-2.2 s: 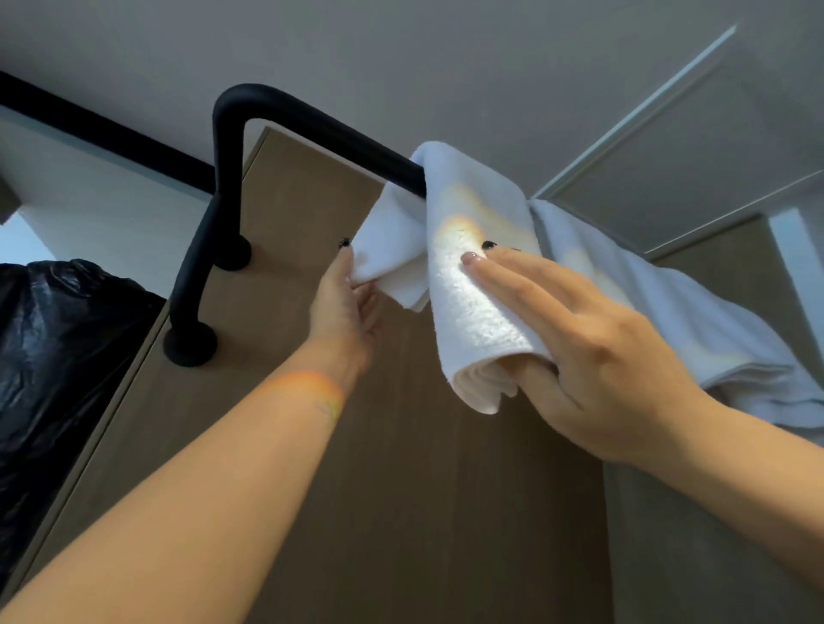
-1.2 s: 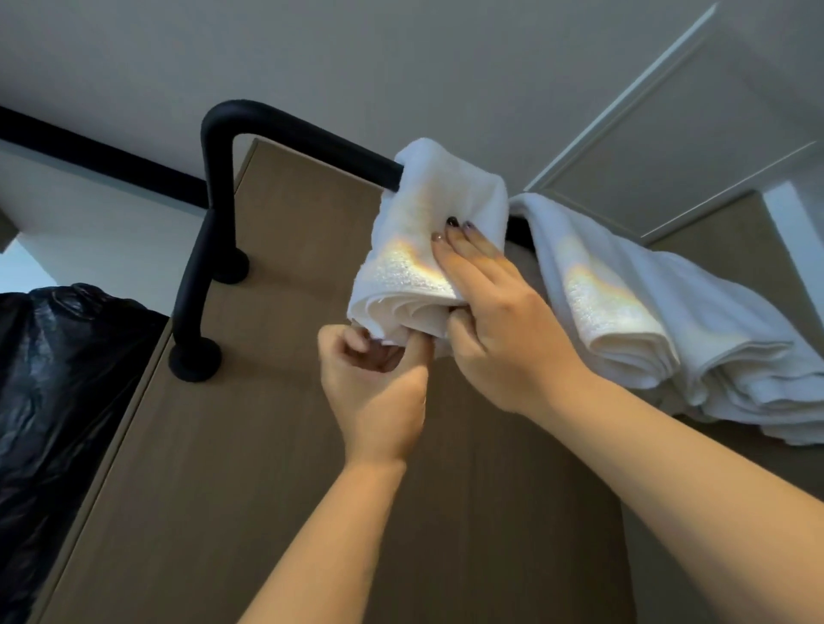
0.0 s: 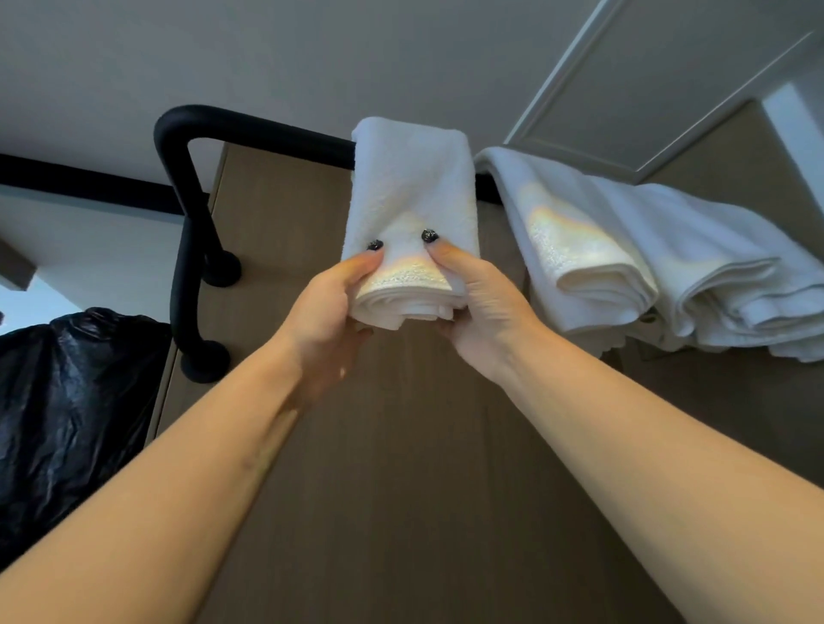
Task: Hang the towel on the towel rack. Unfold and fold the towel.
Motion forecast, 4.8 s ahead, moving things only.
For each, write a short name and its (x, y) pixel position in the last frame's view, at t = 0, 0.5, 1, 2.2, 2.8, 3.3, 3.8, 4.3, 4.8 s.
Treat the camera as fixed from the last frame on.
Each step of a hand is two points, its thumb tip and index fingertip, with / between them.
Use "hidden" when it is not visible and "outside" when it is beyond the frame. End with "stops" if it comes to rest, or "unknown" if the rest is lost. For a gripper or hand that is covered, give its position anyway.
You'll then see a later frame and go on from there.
white folded towel: (411, 219) (413, 222) (420, 220) (420, 168) hidden hidden hidden hidden hidden
left hand: (385, 254)/(408, 265) (425, 227)/(411, 257) (433, 234)/(413, 267) outside/(148, 557) unknown
right hand: (417, 243)/(425, 258) (434, 261)/(419, 278) (449, 260)/(437, 281) outside/(308, 546) unknown

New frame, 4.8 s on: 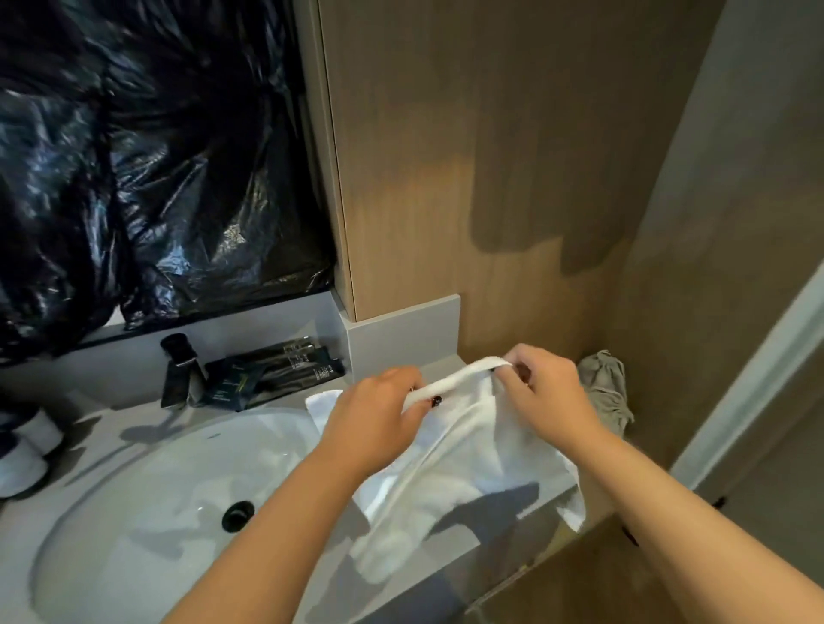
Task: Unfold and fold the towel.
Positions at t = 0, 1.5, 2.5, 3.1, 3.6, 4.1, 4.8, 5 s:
white hand towel: (451, 457) outside outside outside outside outside outside outside
left hand: (432, 392)/(424, 392) (680, 481)/(656, 532) (692, 454)/(685, 472) (716, 573)/(711, 566) (538, 543)/(556, 555) (599, 552)/(598, 600) (559, 578)/(540, 571) (558, 615)/(542, 602)
right hand: (498, 364)/(503, 379) outside outside (777, 565)/(793, 554) (798, 507)/(804, 526) (744, 544)/(725, 543) outside/(811, 566) outside

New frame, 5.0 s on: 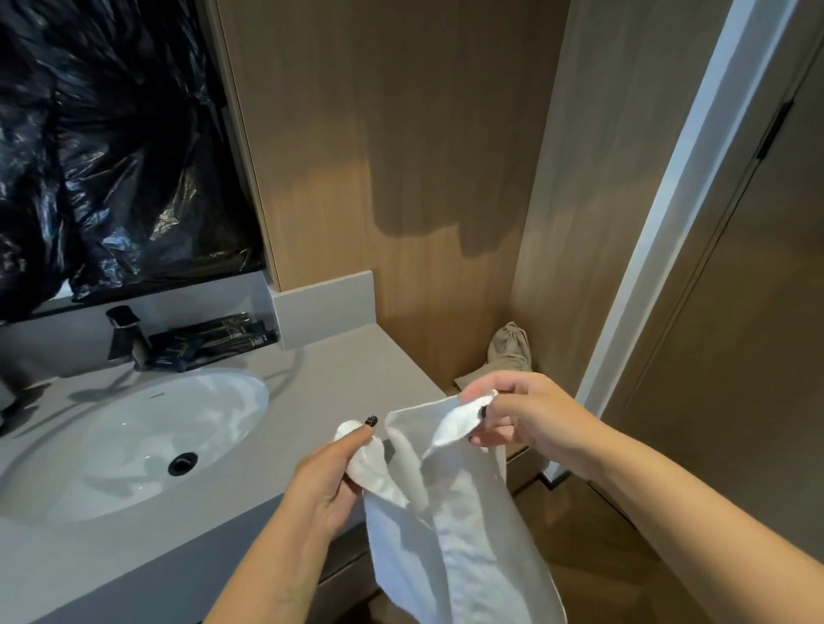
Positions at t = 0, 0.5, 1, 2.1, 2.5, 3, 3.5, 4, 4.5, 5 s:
white hand towel: (451, 521) (411, 538) (403, 556) (407, 574) (401, 564) (423, 504) (541, 503) (596, 539) (606, 488) (596, 450)
left hand: (376, 433)/(375, 435) (365, 471)/(372, 454) (361, 453)/(367, 437) (389, 462)/(391, 454) (383, 464)/(373, 452) (390, 485)/(395, 489) (488, 467)/(477, 456) (521, 495)/(538, 498) (462, 533)/(494, 510) (531, 450)/(547, 415)
right hand: (482, 414)/(460, 408) (428, 454)/(449, 452) (407, 468)/(403, 451) (420, 448)/(418, 445) (404, 443)/(402, 445) (442, 364)/(435, 373) (528, 348)/(515, 356) (603, 398)/(589, 402) (624, 343)/(613, 348) (578, 327)/(568, 333)

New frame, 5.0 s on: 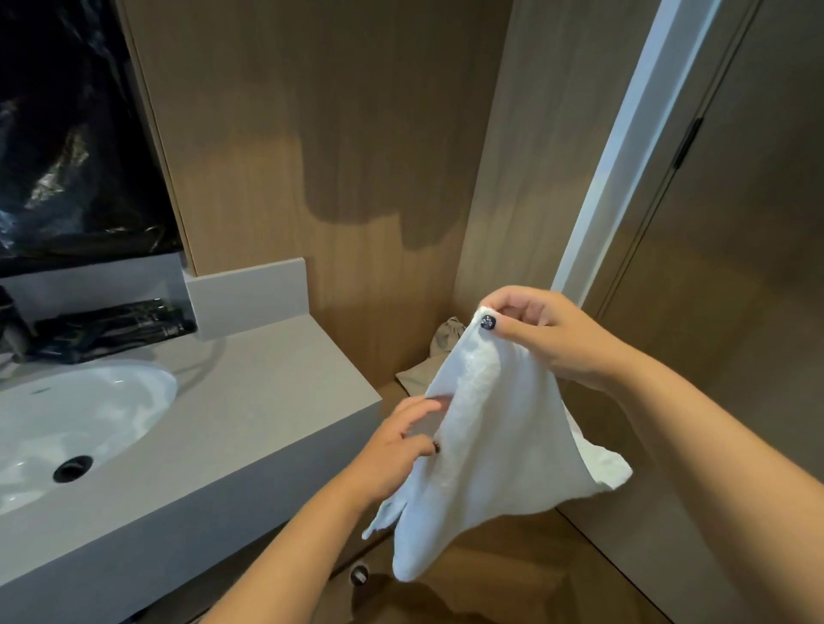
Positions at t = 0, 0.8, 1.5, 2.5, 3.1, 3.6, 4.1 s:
white hand towel: (496, 444) (445, 439) (452, 431) (482, 424) (384, 375) (313, 350) (261, 391)
left hand: (437, 445)/(457, 408) (380, 438)/(354, 452) (329, 438)/(318, 409) (425, 471)/(396, 458) (306, 426)/(306, 431) (236, 351)/(237, 352) (176, 343)/(161, 346)
right hand: (480, 318)/(472, 325) (514, 304)/(508, 308) (453, 329)/(446, 334) (539, 304)/(530, 306) (429, 267)/(422, 269) (394, 256)/(386, 258) (345, 308)/(343, 313)

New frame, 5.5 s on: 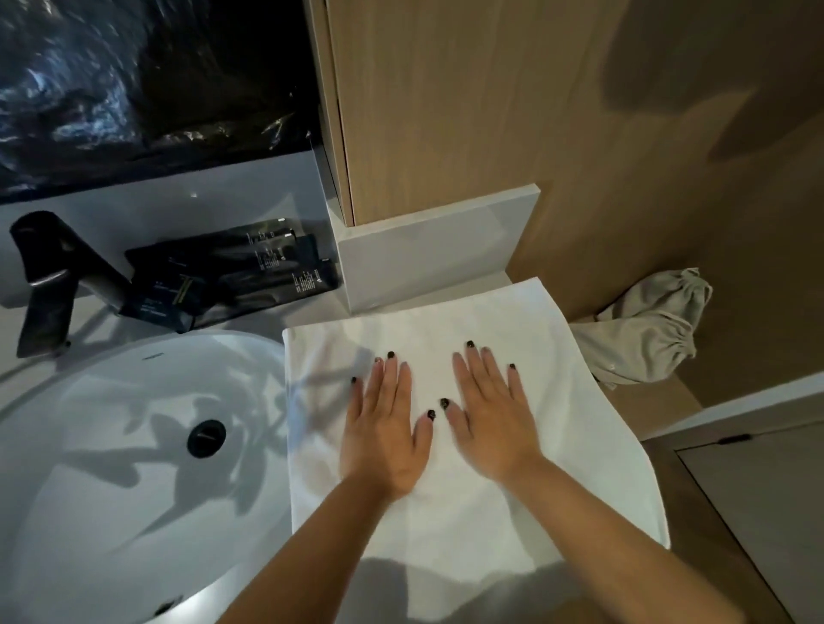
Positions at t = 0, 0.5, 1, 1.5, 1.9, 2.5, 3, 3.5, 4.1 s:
white hand towel: (457, 437) (457, 437) (457, 437) (439, 458) (468, 473) (452, 463) stops
left hand: (426, 409)/(401, 363) (467, 441)/(446, 380) (532, 473)/(495, 404) (574, 498)/(553, 435) (575, 498)/(557, 434) (570, 495)/(555, 434) (572, 491)/(553, 434) (432, 498)/(392, 436) (374, 438)/(350, 384)
right hand: (451, 392)/(461, 354) (493, 440)/(496, 395) (687, 492)/(689, 469) (655, 557)/(642, 548) (704, 570)/(679, 568) (657, 570)/(667, 535) (711, 525)/(694, 506) (504, 466)/(507, 411) (430, 441)/(414, 395)

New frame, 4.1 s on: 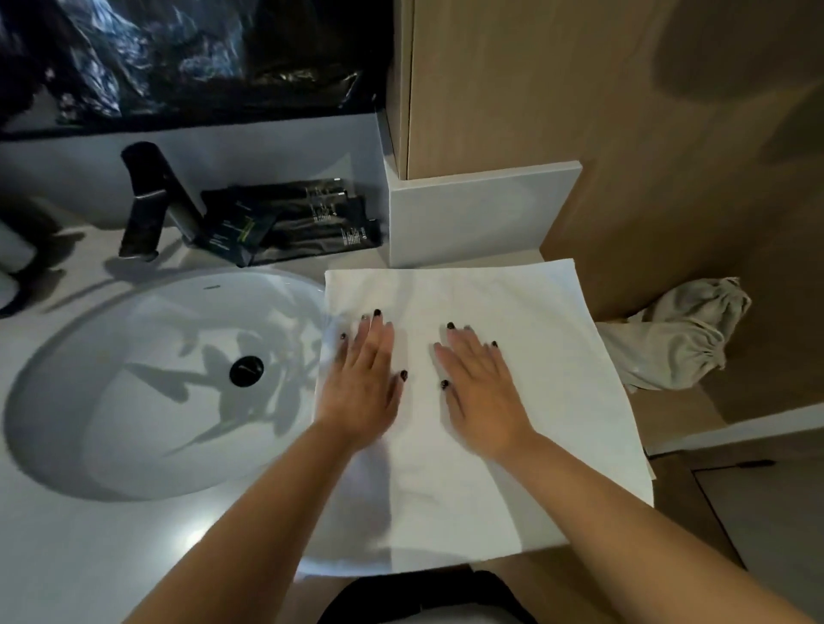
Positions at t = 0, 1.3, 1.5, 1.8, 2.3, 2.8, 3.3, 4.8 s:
white hand towel: (470, 412) (470, 412) (470, 411) (469, 412) (480, 440) (472, 445) (491, 447) (439, 352)
left hand: (400, 373)/(383, 328) (354, 517)/(331, 462) (321, 595)/(308, 584) (375, 548)/(379, 542) (376, 614)/(382, 607) (353, 615)/(319, 587) (304, 591)/(323, 569) (306, 302)/(303, 328)
right hand: (450, 383)/(439, 346) (439, 481)/(416, 449) (450, 558)/(428, 571) (485, 587)/(459, 587) (525, 558)/(522, 539) (646, 545)/(666, 502) (723, 526)/(688, 527) (556, 282)/(557, 292)

